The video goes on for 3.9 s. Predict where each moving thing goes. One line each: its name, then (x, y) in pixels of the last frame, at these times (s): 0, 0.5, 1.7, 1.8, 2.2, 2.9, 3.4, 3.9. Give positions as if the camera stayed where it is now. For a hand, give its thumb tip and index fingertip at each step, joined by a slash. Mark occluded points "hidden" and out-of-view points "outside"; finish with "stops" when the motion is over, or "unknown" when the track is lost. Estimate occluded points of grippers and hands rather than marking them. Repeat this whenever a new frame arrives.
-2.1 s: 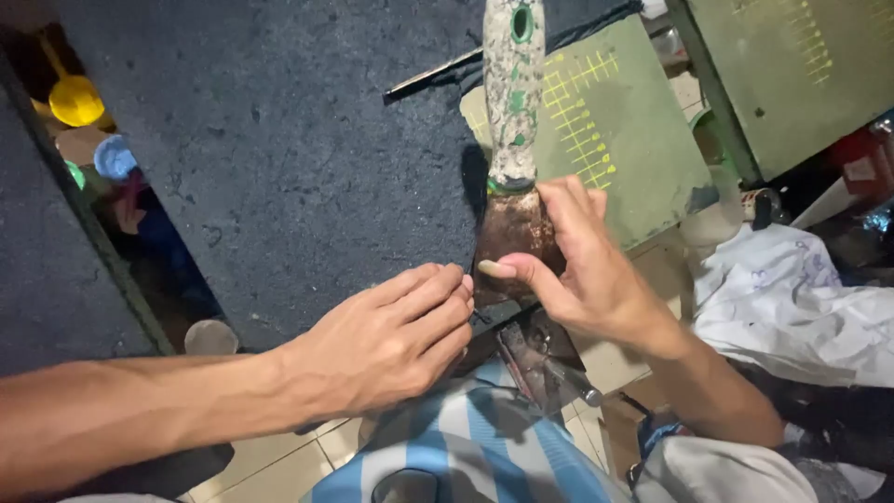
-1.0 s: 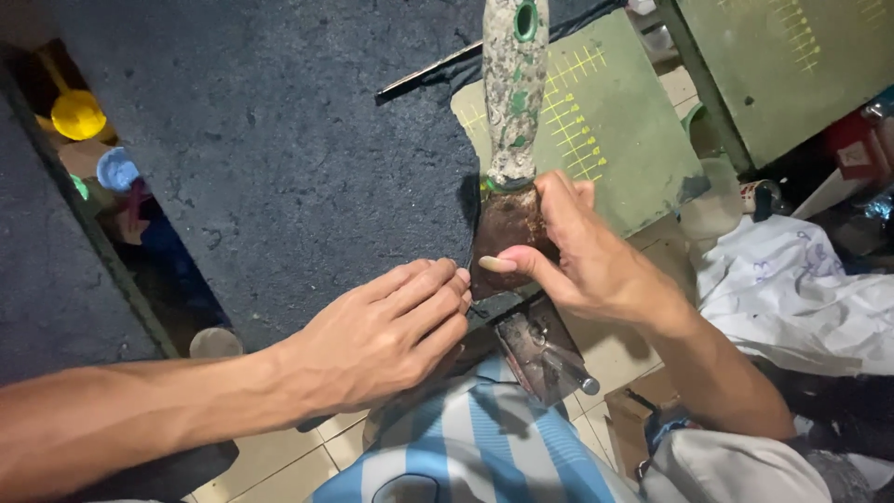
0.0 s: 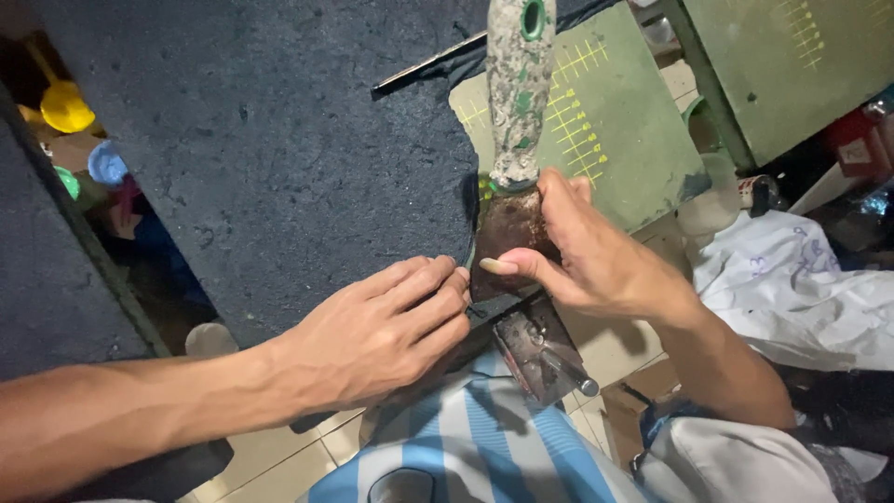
rusty scraper with paint-crusted green handle: (514, 155) (513, 150) (507, 150) (499, 153) (501, 160) (501, 157) (485, 155) (483, 156)
left hand: (453, 326)/(456, 312) (488, 306)/(468, 267) (491, 274)/(466, 267) (493, 278)/(462, 272) (494, 280)/(464, 280) (490, 273)/(461, 277) (489, 267)/(448, 274) (490, 272)/(446, 284)
right hand: (502, 257)/(539, 232) (498, 253)/(530, 229) (496, 256)/(503, 197) (496, 256)/(505, 192) (501, 258)/(516, 219) (504, 256)/(512, 194) (508, 268)/(525, 169) (513, 264)/(509, 225)

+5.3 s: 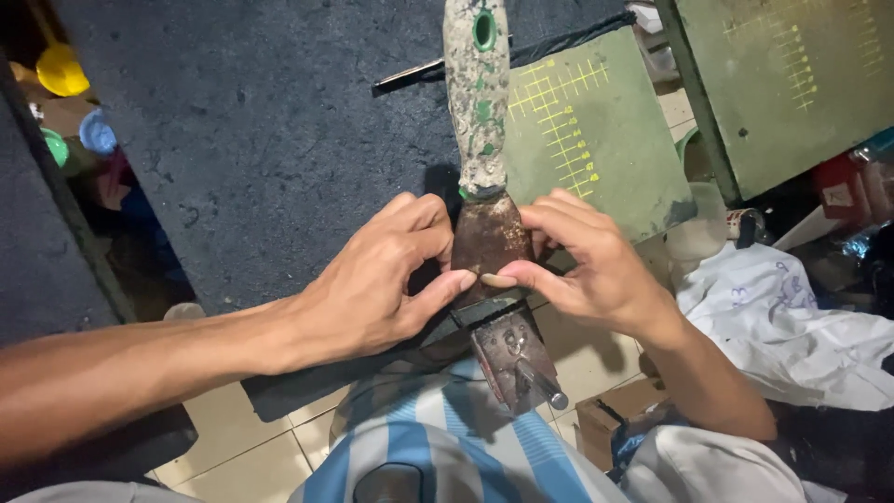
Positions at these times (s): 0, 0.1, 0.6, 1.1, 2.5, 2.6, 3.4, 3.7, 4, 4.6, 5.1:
rusty scraper with paint-crusted green handle: (481, 163) (478, 164) (462, 186) (470, 145) (497, 159) (501, 159) (510, 164) (509, 161) (504, 164) (498, 164) (493, 169)
left hand: (471, 277)/(428, 282) (473, 279)/(425, 288) (471, 301)/(433, 305) (470, 260)/(424, 273) (482, 275)/(444, 282) (481, 275)/(446, 284) (480, 278)/(441, 283) (474, 271)/(440, 275) (475, 277)/(431, 287) stops
right hand: (499, 273)/(504, 223) (498, 273)/(502, 227) (496, 283)/(499, 232) (517, 258)/(513, 198) (526, 266)/(519, 229) (526, 269)/(520, 231) (523, 269)/(529, 250) (514, 265)/(520, 251) (513, 267)/(546, 268) (510, 264)/(519, 251) (514, 268)/(513, 239)

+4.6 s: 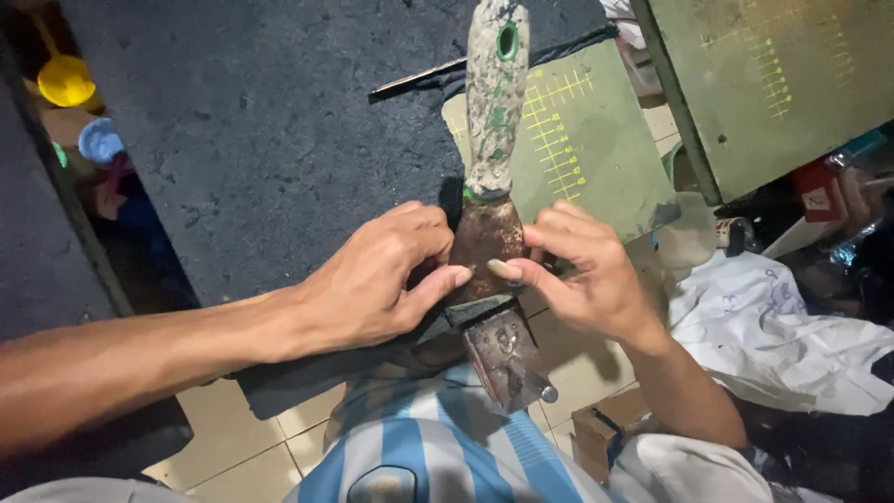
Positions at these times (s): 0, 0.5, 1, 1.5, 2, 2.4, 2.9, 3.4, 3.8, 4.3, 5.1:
rusty scraper with paint-crusted green handle: (489, 168) (484, 173) (493, 175) (491, 174) (500, 181) (502, 172) (505, 182) (500, 176) (501, 179) (505, 179) (493, 165)
left hand: (465, 273)/(423, 281) (466, 273)/(427, 285) (470, 276)/(427, 286) (464, 272)/(427, 281) (472, 281)/(430, 287) (469, 272)/(432, 281) (473, 285)/(440, 289) (473, 278)/(433, 286) (472, 280)/(434, 286) (474, 280)/(436, 288) (470, 271)/(448, 281)
right hand: (502, 264)/(511, 252) (506, 267)/(505, 239) (506, 268)/(538, 274) (503, 261)/(527, 264) (507, 270)/(541, 273) (507, 262)/(526, 260) (512, 273)/(541, 271) (512, 271)/(524, 267) (510, 272)/(525, 266) (511, 274)/(535, 270) (501, 279)/(522, 242)

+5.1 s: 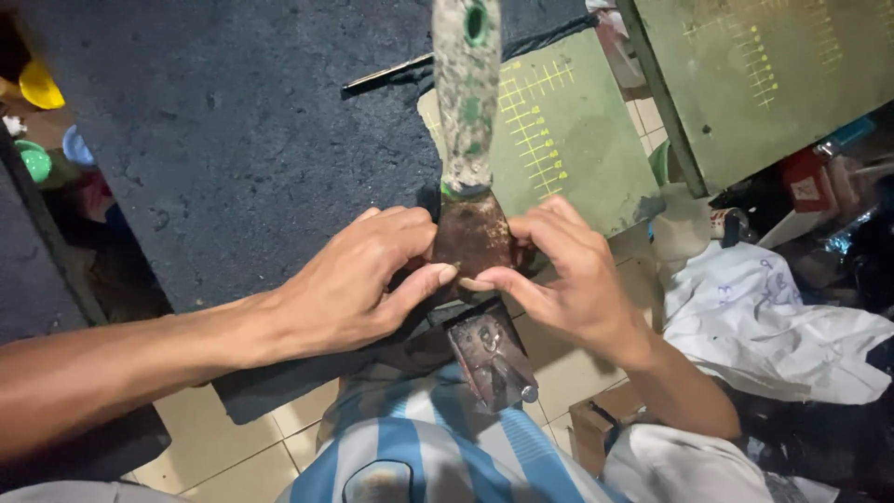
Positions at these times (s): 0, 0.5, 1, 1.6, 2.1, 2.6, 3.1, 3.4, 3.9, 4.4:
rusty scraper with paint-crusted green handle: (468, 161) (476, 150) (511, 154) (512, 158) (517, 155) (525, 160) stops
left hand: (446, 270)/(425, 280) (454, 262)/(414, 271) (481, 264)/(437, 261) (484, 266)/(440, 273) (484, 263)/(444, 266) (491, 268)/(448, 271) (493, 266)/(448, 271) (495, 260)/(453, 266) (491, 260)/(446, 268) (489, 266)/(445, 269)
right hand: (479, 277)/(500, 239) (489, 273)/(509, 203) (504, 273)/(539, 202) (504, 277)/(530, 227) (511, 275)/(536, 217) (509, 276)/(536, 236) (507, 277)/(535, 237) (509, 274)/(537, 224) (508, 274)/(532, 226) (505, 278)/(532, 241)

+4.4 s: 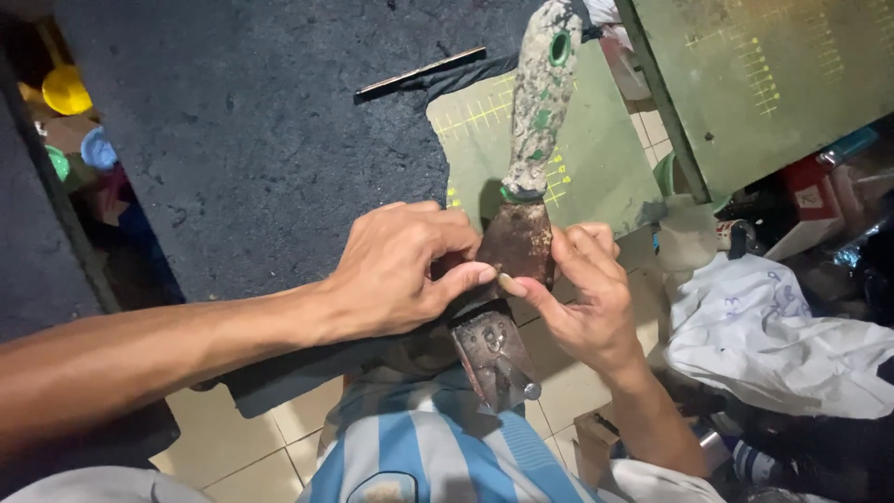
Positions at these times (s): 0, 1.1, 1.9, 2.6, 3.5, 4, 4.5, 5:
rusty scraper with paint-crusted green handle: (529, 166) (522, 169) (528, 176) (541, 175) (542, 177) (550, 180) (550, 182) (560, 179)
left hand: (492, 269)/(449, 271) (491, 264)/(445, 273) (481, 270)/(438, 275) (485, 268)/(450, 270) (485, 270)/(450, 269) (488, 270)/(458, 271) (484, 270)/(461, 267) (490, 262)/(466, 260)
right hand: (508, 281)/(534, 245) (508, 280)/(530, 236) (505, 284)/(536, 276) (507, 286)/(537, 287) (507, 287)/(538, 295) (508, 287)/(542, 288) (504, 288)/(537, 278) (510, 278)/(543, 267)

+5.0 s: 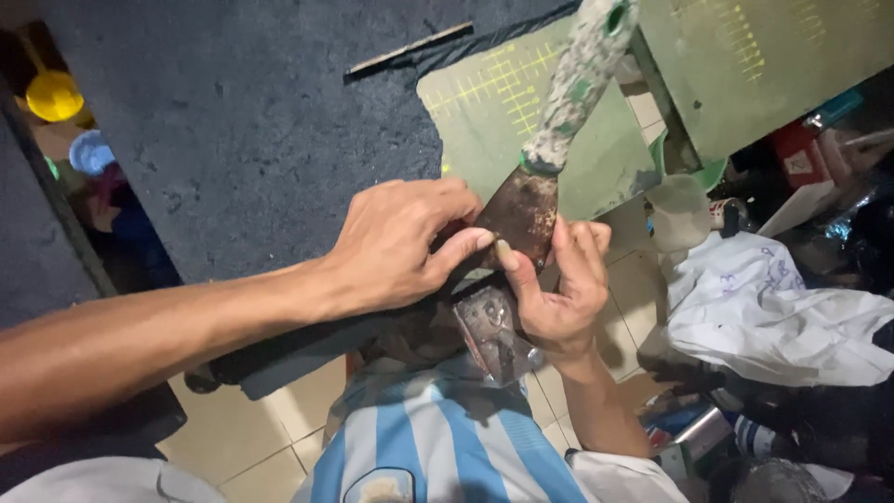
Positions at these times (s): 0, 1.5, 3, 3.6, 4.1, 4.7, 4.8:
rusty scraper with paint-crusted green handle: (550, 144) (466, 60) (464, 65) stops
left hand: (485, 232)/(461, 232) (454, 173)/(437, 188) (445, 162)/(425, 183) (443, 166)/(426, 190) stops
right hand: (506, 247)/(538, 235) (545, 270)/(592, 218) (532, 304)/(543, 300) (447, 281)/(462, 276) (433, 303)/(461, 281) (450, 295)/(460, 275) (440, 285)/(454, 274)

